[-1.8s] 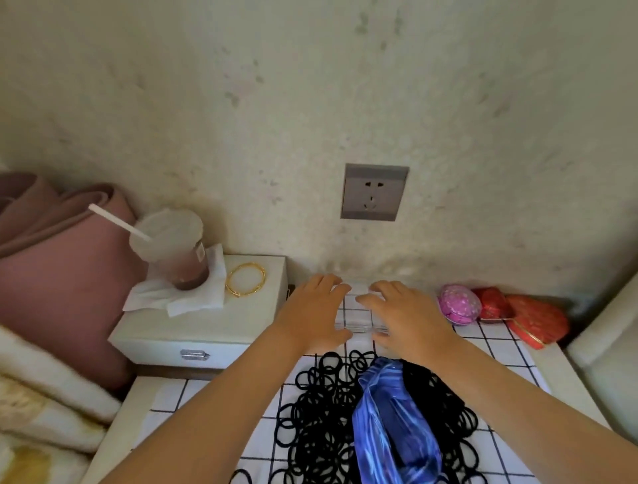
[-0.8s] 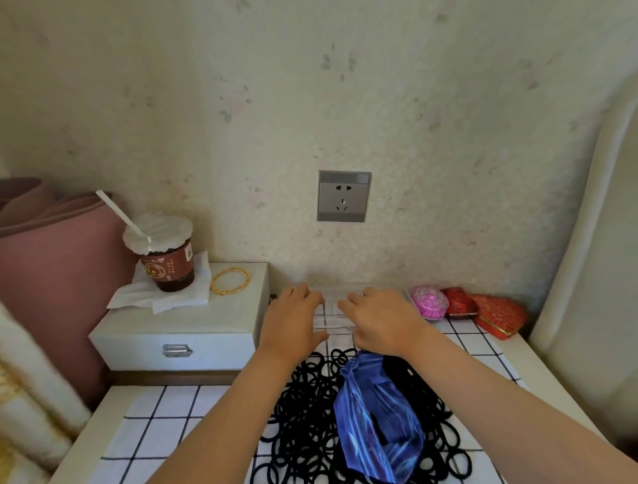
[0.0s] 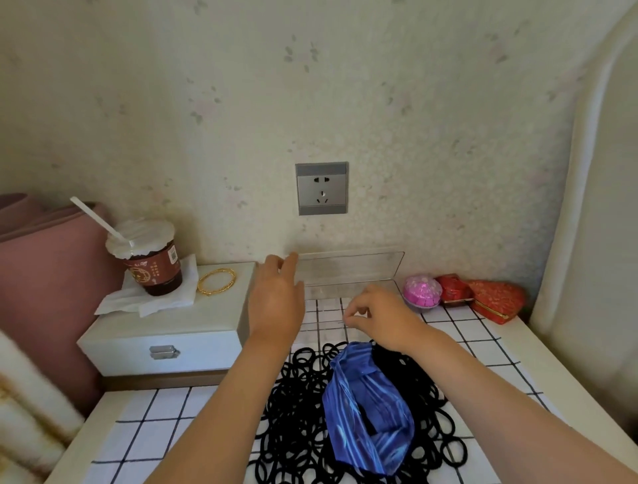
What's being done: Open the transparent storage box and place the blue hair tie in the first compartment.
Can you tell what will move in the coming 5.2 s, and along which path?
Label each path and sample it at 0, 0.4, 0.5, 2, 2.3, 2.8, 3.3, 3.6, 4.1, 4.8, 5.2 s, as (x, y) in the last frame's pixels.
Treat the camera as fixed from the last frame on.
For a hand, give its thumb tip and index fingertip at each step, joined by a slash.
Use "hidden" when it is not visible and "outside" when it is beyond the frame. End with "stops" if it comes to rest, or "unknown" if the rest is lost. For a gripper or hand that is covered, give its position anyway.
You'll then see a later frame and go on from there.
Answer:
blue fabric hair tie: (368, 407) (368, 407) (368, 407) (360, 364) (342, 356) (328, 360) (315, 355) (330, 375) (327, 371) (312, 359) (322, 358)
left hand: (298, 281)/(292, 251) (313, 308)/(299, 262) (320, 311)/(304, 272) (331, 334)/(336, 316) (309, 298)/(329, 311) (314, 293)/(323, 288) (275, 281)/(291, 295) (310, 333)/(285, 314) (312, 353)/(323, 362) (309, 342)/(312, 339) (300, 351)/(310, 343)
right hand: (344, 318)/(341, 318) (357, 317)/(345, 317) (355, 310)/(347, 291) (344, 300)/(342, 286) (324, 322)/(321, 283) (312, 312)/(325, 312) (306, 356)/(299, 347) (306, 344)/(313, 333) (322, 367)/(314, 340) (316, 353)/(309, 339) (329, 340)/(317, 329)

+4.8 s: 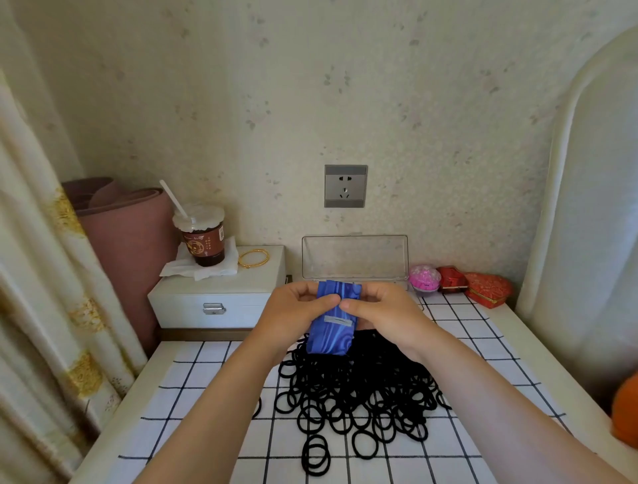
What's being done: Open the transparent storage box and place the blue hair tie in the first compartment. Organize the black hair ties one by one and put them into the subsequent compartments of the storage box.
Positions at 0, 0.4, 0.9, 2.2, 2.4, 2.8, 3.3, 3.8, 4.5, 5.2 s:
blue fabric hair tie: (334, 317) (342, 317) (336, 322) (329, 313) (325, 313) (316, 302) (338, 281) (311, 301) (306, 311) (308, 309)
left hand: (337, 295)/(339, 295) (329, 303)/(338, 295) (334, 304)/(334, 285) (323, 313)/(330, 296) (322, 300)/(331, 298) (313, 310)/(315, 294) (311, 307)/(310, 284) (311, 325)/(311, 305) (307, 322)/(308, 300) (303, 319)/(311, 308)
right hand: (341, 305)/(335, 296) (351, 297)/(343, 286) (340, 306)/(335, 294) (334, 308)/(327, 296) (333, 313)/(322, 298) (323, 293)/(313, 293) (335, 274)/(332, 270) (304, 292)/(307, 294) (310, 308)/(304, 298) (336, 303)/(322, 305)

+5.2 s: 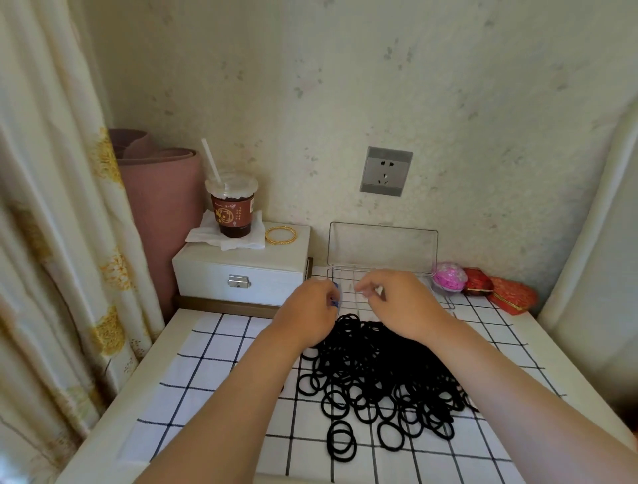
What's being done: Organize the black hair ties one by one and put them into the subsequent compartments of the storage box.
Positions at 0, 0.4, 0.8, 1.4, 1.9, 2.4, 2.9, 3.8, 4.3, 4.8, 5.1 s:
bunch of black hair ties: hidden hidden (345, 320) (358, 311) (331, 317) (336, 308) (368, 315) (358, 311) (349, 314) (365, 311) (367, 308)
left hand: (333, 302)/(341, 292) (331, 337)/(325, 315) (341, 325)/(338, 297) (359, 316)/(357, 316) (333, 315)/(326, 322) (338, 304)/(332, 313) (355, 293)/(370, 317) (357, 302)/(359, 314) (351, 312)/(347, 316) (361, 311)/(368, 317) (364, 311)/(371, 309)
right hand: (369, 290)/(354, 291) (348, 323)/(354, 311) (344, 320)/(338, 316) (354, 320)/(354, 290) (364, 344)/(358, 332) (365, 315)/(360, 317) (366, 309)/(362, 312) (361, 299)/(363, 303) (373, 292)/(370, 291) (357, 301)/(361, 295) (361, 302)/(357, 297)

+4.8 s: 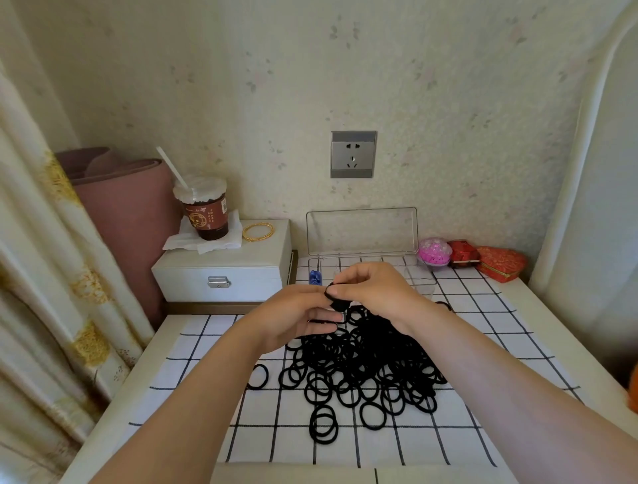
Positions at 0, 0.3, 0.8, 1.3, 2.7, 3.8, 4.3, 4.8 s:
bunch of black hair ties: (338, 297) (339, 294) (327, 286) (325, 271) (325, 284) stops
bunch of black hair ties: hidden hidden hidden hidden hidden (349, 303) (335, 305) (330, 301)
left hand: (334, 298)/(343, 302) (336, 297)/(344, 294) (324, 280)/(328, 282) (319, 289)/(319, 264) (314, 302)/(320, 293) (340, 313)/(352, 299) (333, 307)/(333, 309) (336, 303)/(332, 308)
right hand: (328, 288)/(333, 281) (332, 288)/(331, 284) (325, 286)/(319, 286) (325, 265)/(335, 274) (344, 286)/(331, 288) (342, 301)/(341, 306) (339, 303)/(341, 306) (332, 302)/(332, 310)

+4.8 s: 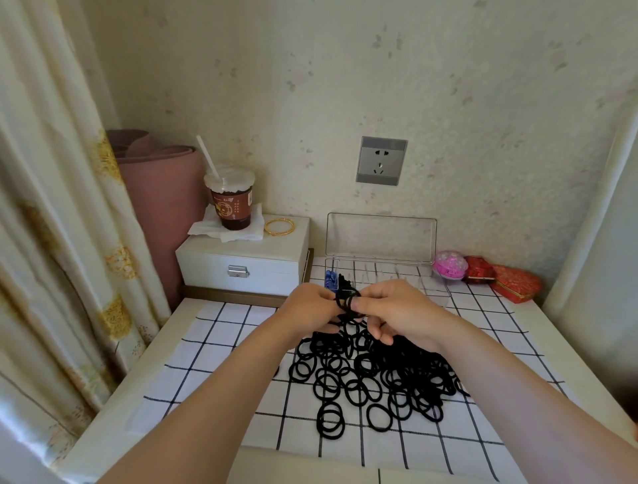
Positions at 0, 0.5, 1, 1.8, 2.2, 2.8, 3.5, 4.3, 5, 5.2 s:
bunch of black hair ties: (347, 301) (352, 298) (358, 305) (333, 314) (334, 313) (354, 310) (351, 299) (344, 278) (341, 284) (338, 282)
left hand: (352, 304)/(348, 309) (348, 299)/(343, 309) (362, 298)/(365, 308) (333, 307)/(328, 315) (333, 306)/(329, 312) (351, 301)/(356, 311) (358, 297)/(353, 295) (346, 295)/(343, 267) (350, 300)/(339, 261) (342, 297)/(343, 271)
right hand: (350, 302)/(348, 310) (355, 300)/(346, 304) (356, 301)/(364, 312) (362, 360)/(348, 351) (357, 351)/(354, 350) (359, 300)/(358, 305) (350, 298)/(350, 296) (343, 264)/(348, 275) (342, 276)/(338, 277) (339, 280)/(336, 281)

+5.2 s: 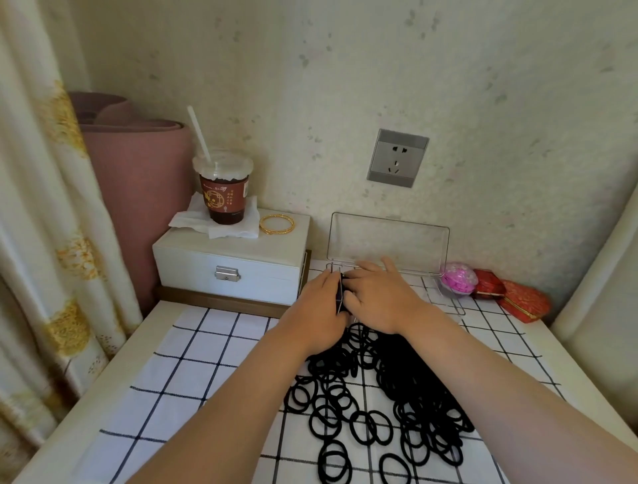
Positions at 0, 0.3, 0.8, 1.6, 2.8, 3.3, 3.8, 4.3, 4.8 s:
bunch of black hair ties: hidden hidden (337, 341) (339, 342) (357, 332) (364, 334) (344, 362) (339, 372) (335, 375)
left hand: (347, 310)/(349, 280) (323, 305)/(338, 283) (311, 343)/(335, 340) (329, 367)/(322, 367) (366, 312)/(371, 318) (353, 322)/(351, 308) (311, 357)/(320, 352) (314, 330)/(314, 327) (312, 328)/(327, 332)
right hand: (345, 290)/(338, 290) (365, 298)/(350, 296) (355, 364)/(336, 350) (351, 358)/(348, 347) (359, 322)/(359, 305) (364, 333)/(356, 329) (345, 363)/(333, 354) (335, 369)/(345, 371) (328, 372)/(322, 360)

